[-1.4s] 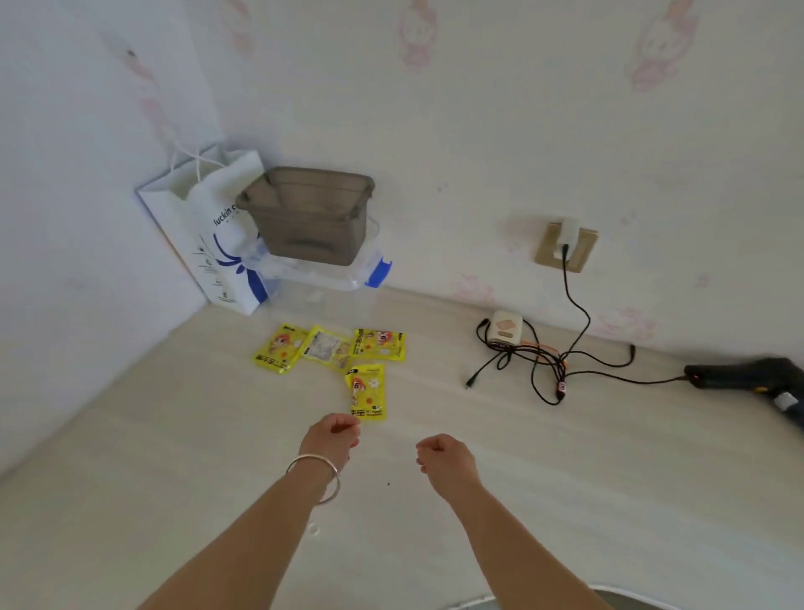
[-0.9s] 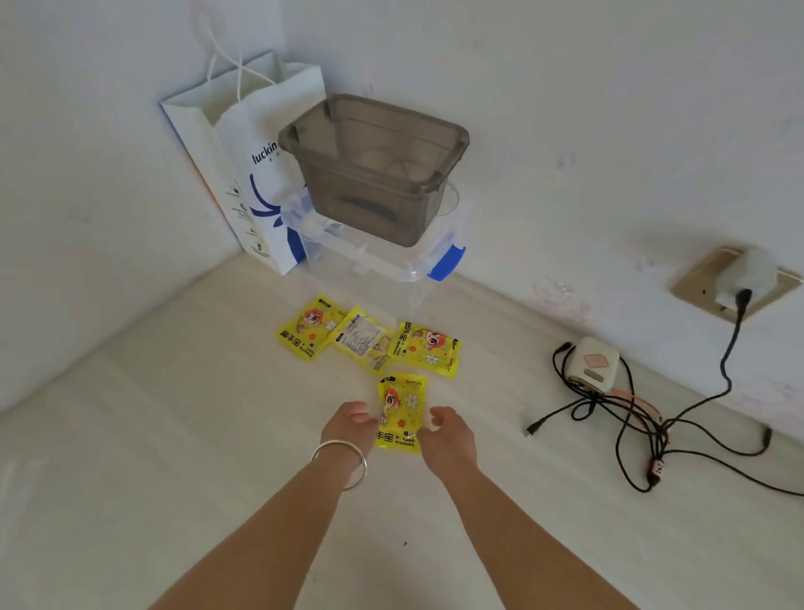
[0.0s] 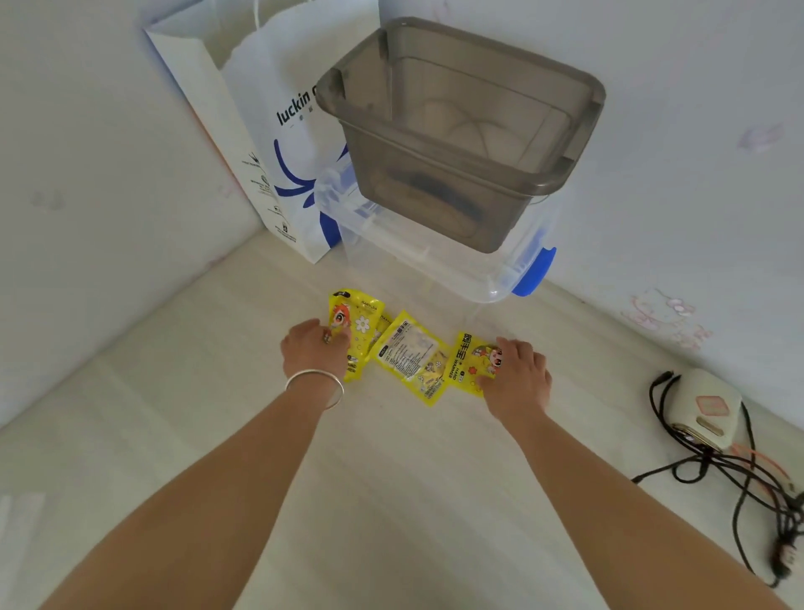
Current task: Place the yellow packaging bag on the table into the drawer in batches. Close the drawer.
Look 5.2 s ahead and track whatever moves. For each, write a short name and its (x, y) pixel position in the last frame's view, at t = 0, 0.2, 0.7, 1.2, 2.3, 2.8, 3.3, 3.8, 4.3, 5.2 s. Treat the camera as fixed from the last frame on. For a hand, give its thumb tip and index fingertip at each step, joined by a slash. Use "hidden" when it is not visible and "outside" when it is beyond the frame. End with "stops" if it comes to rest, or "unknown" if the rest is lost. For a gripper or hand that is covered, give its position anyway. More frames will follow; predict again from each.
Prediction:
bunch of yellow packets: (404, 352) (409, 355) (399, 360) (401, 411) outside hidden outside outside outside outside
left hand: (342, 327)/(337, 344) (346, 326)/(331, 329) (372, 346)/(356, 349) (385, 399)/(375, 397) outside outside outside outside outside outside
right hand: (480, 370)/(501, 333) (475, 370)/(497, 349) (423, 363)/(435, 351) (411, 421)/(428, 374) outside unknown

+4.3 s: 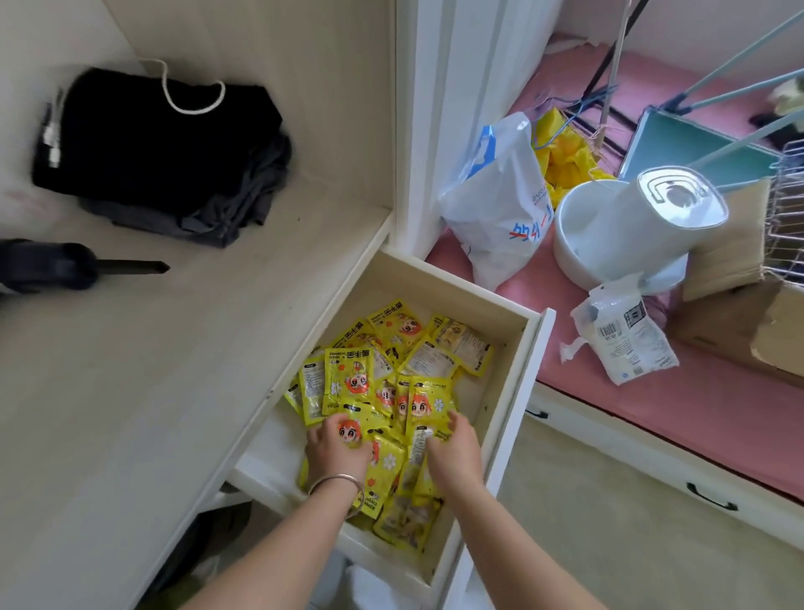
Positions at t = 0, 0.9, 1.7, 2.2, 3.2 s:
bunch of yellow packets: (379, 459) (417, 476) (417, 476) (417, 476) hidden
white wooden drawer: (396, 421) (410, 407) (386, 393) (355, 372) (322, 369)
left hand: (370, 441)/(349, 416) (506, 531)/(499, 504) (454, 494)/(453, 467) (382, 454)/(380, 430) (323, 415)/(304, 388)
right hand: (435, 433)/(452, 406) (515, 492)/(509, 470) (456, 442)/(463, 435) (413, 433)/(407, 408) (314, 385)/(318, 362)

